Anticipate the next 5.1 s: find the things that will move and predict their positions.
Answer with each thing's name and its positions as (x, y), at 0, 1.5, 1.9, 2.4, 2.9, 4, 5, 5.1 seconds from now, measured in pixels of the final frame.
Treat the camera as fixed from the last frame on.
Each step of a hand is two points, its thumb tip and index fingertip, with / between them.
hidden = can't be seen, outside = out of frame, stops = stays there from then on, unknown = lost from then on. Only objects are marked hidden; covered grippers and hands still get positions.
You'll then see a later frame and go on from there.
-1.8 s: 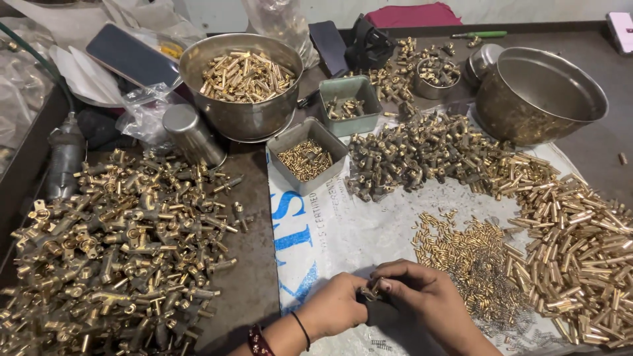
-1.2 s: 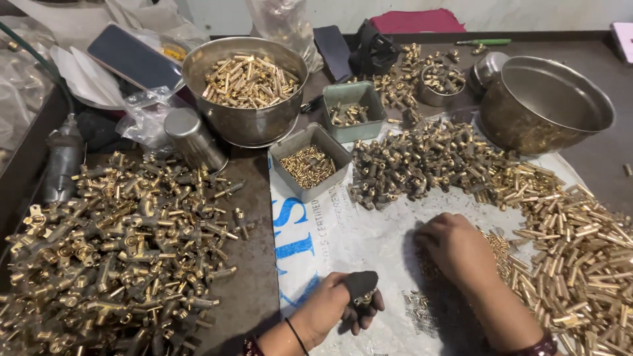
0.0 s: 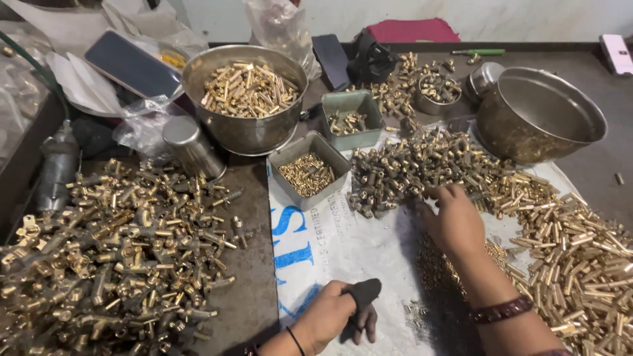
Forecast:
dark brass valve fitting: hidden (378, 302) (377, 308) (380, 305) (376, 301) (360, 328) (356, 295) (355, 293)
left hand: (371, 286)/(361, 320) (378, 321)/(390, 306) (381, 326)/(383, 307) (378, 326)/(399, 309) (373, 322)/(388, 308) (376, 308)/(374, 324) (353, 261)/(364, 305) (351, 264)/(363, 302)
right hand: (421, 206)/(425, 195) (412, 299)/(415, 295) (396, 315)/(394, 304) (525, 264)/(524, 253) (399, 292)/(395, 286) (386, 313)/(376, 301) (414, 271)/(409, 256) (389, 298)/(382, 283)

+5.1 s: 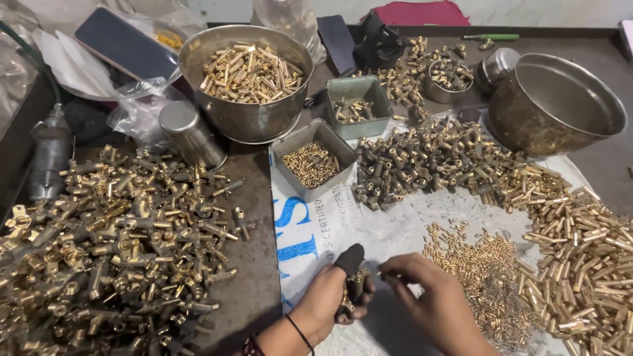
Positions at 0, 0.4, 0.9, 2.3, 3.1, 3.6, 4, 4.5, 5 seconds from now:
left hand: (355, 252)/(367, 290) (356, 260)/(366, 285) (374, 277)/(378, 303) (378, 310)/(397, 302) (376, 313)/(390, 301) (389, 310)/(392, 312) (385, 315)/(392, 316) (380, 317)/(385, 309) (380, 315)/(383, 311)
right hand: (393, 286)/(387, 271) (377, 296)/(373, 281) (460, 193)/(465, 179) (428, 260)/(433, 252) (396, 304)/(392, 295) (516, 242)/(521, 236) (488, 241)/(489, 226) (398, 292)/(391, 283) (394, 296)/(392, 284)

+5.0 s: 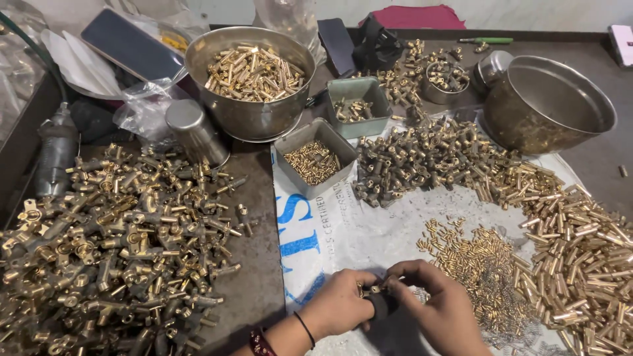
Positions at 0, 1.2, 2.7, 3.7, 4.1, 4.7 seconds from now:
dark brass valve fitting: (375, 290) (361, 282) hidden hidden hidden hidden
dark brass valve fitting: hidden hidden hidden (368, 278) (378, 286) (383, 282)
left hand: (380, 305)/(384, 302) (367, 256)/(377, 283) (375, 273)/(381, 272) (382, 288)/(383, 275) (384, 299)/(386, 282) (384, 292)/(393, 276)
right hand: (394, 286)/(392, 275) (406, 253)/(405, 241) (402, 206)/(395, 194) (413, 262)/(416, 251) (405, 293)/(398, 281) (453, 252)/(441, 230)

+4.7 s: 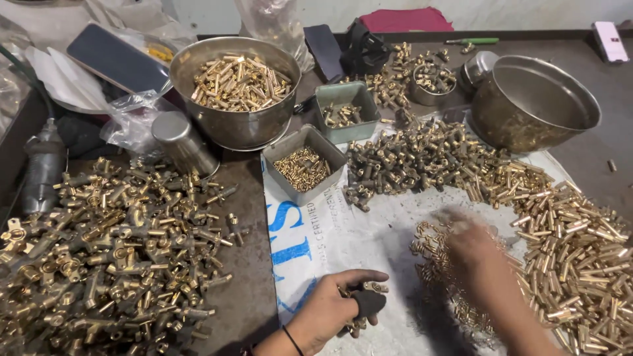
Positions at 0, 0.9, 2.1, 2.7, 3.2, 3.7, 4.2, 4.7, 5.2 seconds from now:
dark brass valve fitting: (376, 288) (371, 289) (366, 294) (355, 276) (353, 289) (359, 296) hidden hidden hidden
heap of dark brass fittings: (411, 160) (411, 160) (411, 160) (411, 160) (411, 160) (411, 160) (411, 160) (411, 160) (430, 153)
left hand: (378, 298)/(387, 282) (383, 307)/(380, 302) (368, 274)/(378, 297) (348, 251)/(364, 278) (354, 262)/(366, 289) (359, 277)/(368, 294) (204, 215)/(198, 189) (357, 249)/(365, 212) (384, 158)/(368, 134)
right hand: (446, 255)/(433, 234) (396, 277)/(385, 272) (428, 235)/(426, 224) (376, 285)/(376, 274) (371, 292)/(375, 284) (379, 304)/(381, 293) (399, 305)/(402, 296) (433, 244)/(433, 238) (433, 240)/(436, 235)

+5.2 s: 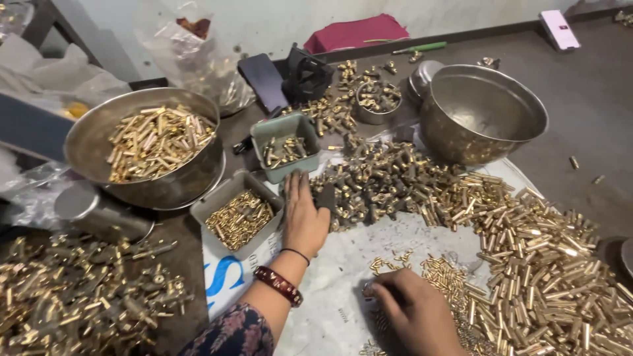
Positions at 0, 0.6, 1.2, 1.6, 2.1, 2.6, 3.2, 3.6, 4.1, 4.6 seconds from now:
heap of dark brass fittings: (371, 184) (375, 200) (358, 201) (366, 224) (358, 217) (356, 218) (374, 216) (372, 212) (360, 212) (354, 207)
left hand: (322, 199)/(302, 174) (348, 232)/(345, 196) (329, 179)/(321, 158) (324, 201)/(330, 183) (321, 194)/(308, 174) (316, 189)/(308, 171) (319, 194)/(308, 175) stops
right hand: (378, 290)/(382, 282) (433, 248)/(431, 240) (374, 163)/(377, 155) (405, 183)/(398, 183) (329, 150)/(339, 126) (355, 191)/(353, 180) (418, 174)/(422, 159) (422, 159)/(423, 156) (375, 172)/(364, 167) (384, 233)/(382, 214)

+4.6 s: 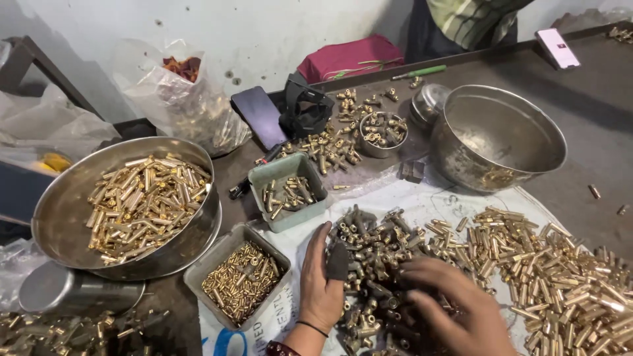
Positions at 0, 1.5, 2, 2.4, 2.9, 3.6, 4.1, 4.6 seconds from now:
heap of dark brass fittings: (382, 272) (406, 353) stops
left hand: (341, 248)/(326, 224) outside outside outside outside outside outside outside
right hand: (415, 299)/(412, 275) outside outside outside outside outside outside/(533, 352) outside

